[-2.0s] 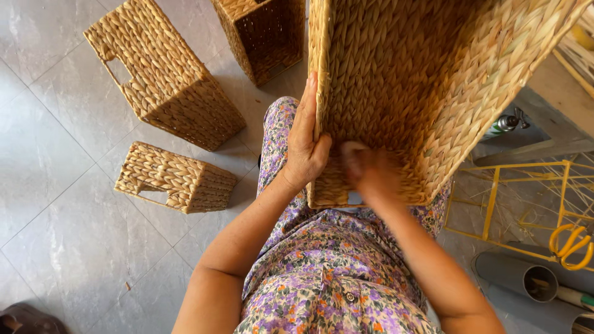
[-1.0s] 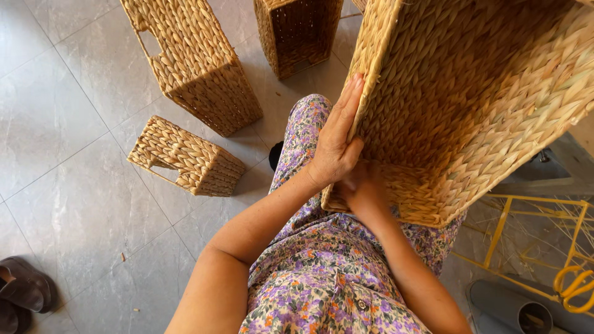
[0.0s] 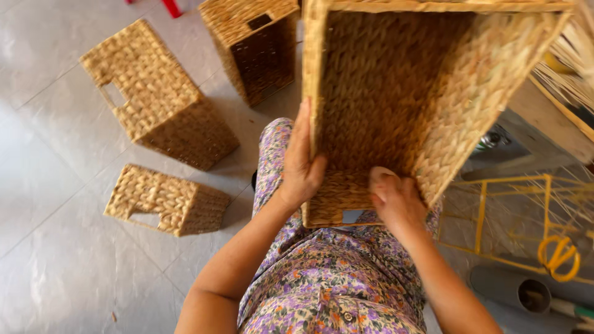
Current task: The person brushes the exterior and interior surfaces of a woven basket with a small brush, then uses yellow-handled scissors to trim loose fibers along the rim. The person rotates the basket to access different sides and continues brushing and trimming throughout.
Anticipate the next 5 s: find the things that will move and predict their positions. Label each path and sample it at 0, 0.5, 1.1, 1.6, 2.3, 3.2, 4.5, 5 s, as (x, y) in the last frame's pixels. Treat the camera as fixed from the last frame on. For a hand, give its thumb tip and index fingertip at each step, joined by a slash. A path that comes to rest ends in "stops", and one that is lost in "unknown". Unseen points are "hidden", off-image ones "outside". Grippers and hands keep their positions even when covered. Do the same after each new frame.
large rectangular woven basket: (399, 102) (372, 107) (380, 107) (374, 104) (376, 107) (367, 110) (380, 156) (388, 156)
small pink oval brush: (381, 178) (381, 175) (379, 173) (383, 175) (345, 180) (376, 178) (372, 189) (358, 186)
left hand: (314, 153)/(306, 106) (308, 157)/(298, 108) (308, 157)/(300, 107) (308, 158)/(298, 107) (309, 156)/(299, 108) (307, 193)/(293, 159) (322, 114)/(365, 105) (286, 143)/(282, 100)
right hand: (369, 198)/(376, 180) (362, 189)/(374, 173) (366, 187)/(376, 172) (369, 188)/(374, 180) (333, 192)/(341, 176) (365, 193)/(380, 173) (368, 200)/(383, 183) (348, 195)/(358, 177)

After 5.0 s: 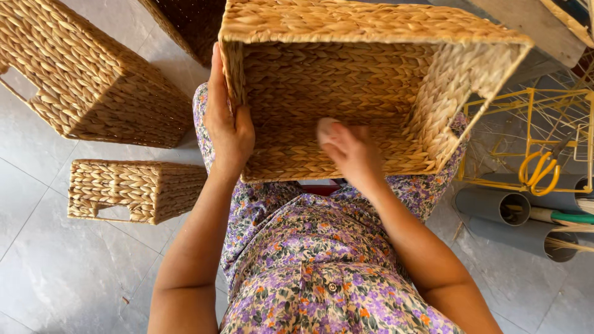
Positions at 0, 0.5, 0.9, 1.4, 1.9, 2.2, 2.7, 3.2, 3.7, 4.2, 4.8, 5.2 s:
large rectangular woven basket: (353, 97) (312, 111) (321, 109) (315, 113) (311, 116) (313, 112) (313, 120) (313, 124) (327, 116) (329, 120) (308, 118) (301, 115)
small pink oval brush: (330, 135) (396, 128) (254, 142) (340, 135) (394, 139) (286, 142) (385, 134) (353, 132) (260, 148) (328, 141) (378, 143) (304, 140)
left hand: (235, 104)/(211, 50) (225, 125)/(198, 78) (224, 122)/(197, 74) (226, 120)/(202, 76) (222, 124)/(198, 84) (221, 122)/(199, 80) (223, 123)/(200, 83) (225, 126)/(198, 84) (228, 122)/(203, 80) (227, 124)/(204, 85) (220, 126)/(192, 88) (213, 129)/(183, 91)
right hand: (321, 147)/(328, 125) (374, 135)/(381, 121) (263, 153)/(257, 136) (338, 139)/(336, 142) (375, 149)/(382, 126) (290, 161)/(289, 146) (371, 143)/(378, 129) (347, 140)/(347, 127) (268, 164)/(264, 141) (324, 146)/(328, 141) (365, 155)/(371, 129) (308, 158)/(306, 135)

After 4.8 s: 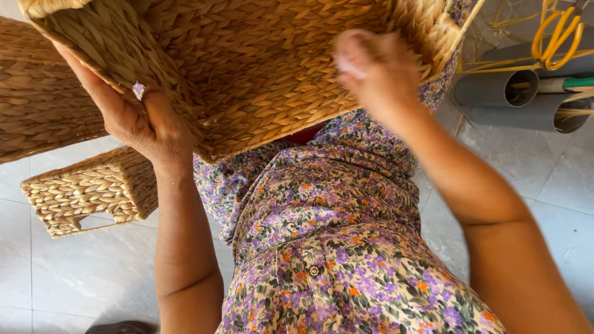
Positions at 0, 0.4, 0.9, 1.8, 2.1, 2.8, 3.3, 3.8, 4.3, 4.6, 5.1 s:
large rectangular woven basket: (255, 51) (246, 48) (247, 43) (235, 46) (237, 50) (199, 51) (209, 62) (211, 63) (207, 56) (205, 54) (212, 52)
small pink oval brush: (354, 53) (269, 74) (219, 112) (318, 55) (326, 61) (338, 74) (343, 73) (343, 70) (344, 58) stops
yellow-handled scissors: (561, 30) (561, 30) (561, 30) (561, 30) (561, 30) (561, 30) (561, 30) (561, 30) (561, 30) (544, 43) (568, 31)
left hand: (148, 97)/(73, 62) (141, 103)/(68, 70) (137, 103)/(62, 69) (133, 110)/(39, 76) (119, 94)/(19, 83) (373, 3)/outside (373, 5)/outside outside (368, 3)/outside outside outside
right hand: (338, 77)/(338, 41) (273, 101)/(261, 73) (232, 134)/(215, 108) (305, 78)/(306, 49) (318, 87)/(327, 48) (324, 93)/(344, 49) (331, 95)/(352, 53) (335, 94)/(351, 56) (517, 78)/(515, 64) (566, 36)/outside (572, 31)/outside

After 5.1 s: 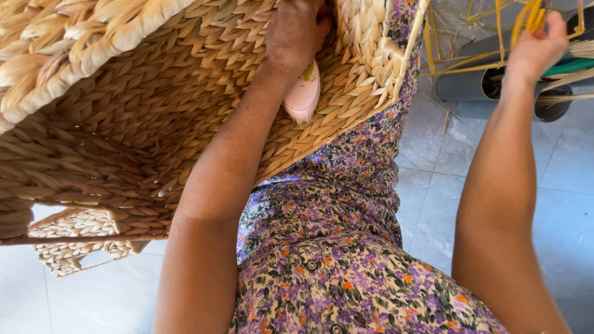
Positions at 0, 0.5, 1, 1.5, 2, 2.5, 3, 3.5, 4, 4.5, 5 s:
large rectangular woven basket: (190, 88) (190, 85) (196, 88) (191, 86) (188, 82) (190, 87) (182, 86) (180, 85) (179, 84) (177, 82) (177, 87)
small pink oval brush: (303, 91) (303, 91) (303, 91) (303, 91) (303, 91) (303, 91) (303, 91) (303, 91) (303, 91) (282, 87) (266, 85)
yellow-handled scissors: (531, 19) (423, 109) (372, 87) (367, 57) (356, 55) (403, 86) (377, 33) (372, 94) (527, 41) (512, 17) (509, 21)
left hand: (328, 21)/(318, 9) (325, 21)/(316, 7) (327, 15)/(321, 8) (333, 12)/(329, 6) (333, 12)/(328, 5) (334, 14)/(326, 7) (333, 21)/(324, 13) (331, 15)/(323, 5) (308, 18)/(309, 25) (302, 32)/(298, 33) (245, 96)/(244, 100)
right hand: (533, 20)/outside (434, 146)/(408, 95) (371, 92)/(352, 86) (364, 45)/(353, 68) (340, 49)/(342, 62) (386, 131)/(385, 74) (369, 64)/(362, 34) (387, 119)/(375, 75) (529, 18)/(532, 18) (514, 9)/outside (270, 102)/(257, 59)

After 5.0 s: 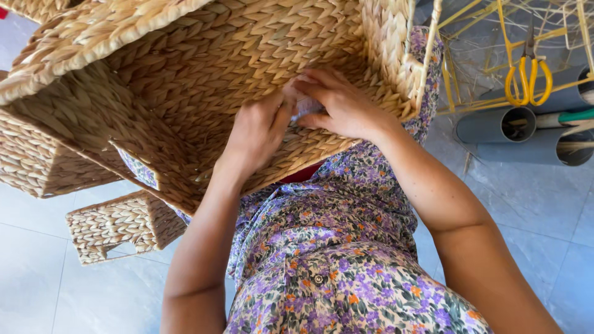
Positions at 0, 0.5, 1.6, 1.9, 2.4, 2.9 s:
large rectangular woven basket: (237, 79) (237, 79) (258, 71) (255, 70) (256, 73) (254, 80)
small pink oval brush: (303, 102) (306, 90) (315, 27) (318, 8) (282, 21) (213, 81)
left hand: (285, 107)/(283, 112) (108, 156)/(30, 132) (168, 139)/(104, 95) (170, 142)/(110, 96) (170, 142)/(109, 100) (166, 137)/(107, 100)
right hand: (303, 118)/(297, 81) (323, 104)/(316, 74) unknown

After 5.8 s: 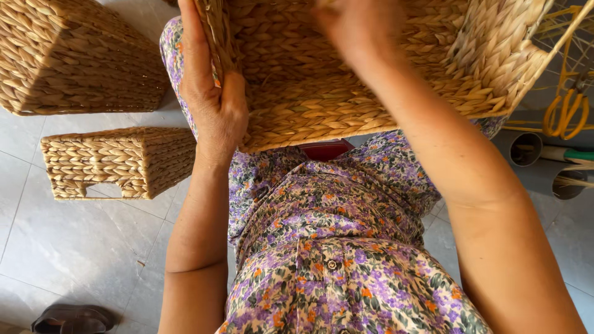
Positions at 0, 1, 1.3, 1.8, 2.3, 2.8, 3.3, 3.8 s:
large rectangular woven basket: (357, 42) (350, 45) (341, 38) (329, 27) (330, 28) (329, 21) (327, 24) (366, 18)
small pink oval brush: hidden (284, 43) (389, 11) outside outside outside outside outside
left hand: (226, 76)/(189, 15) (218, 75)/(174, 12) (219, 84)/(170, 12) (218, 82)/(163, 16) (219, 88)/(166, 18) (222, 90)/(168, 22) (220, 91)/(164, 20) (221, 81)/(172, 9)

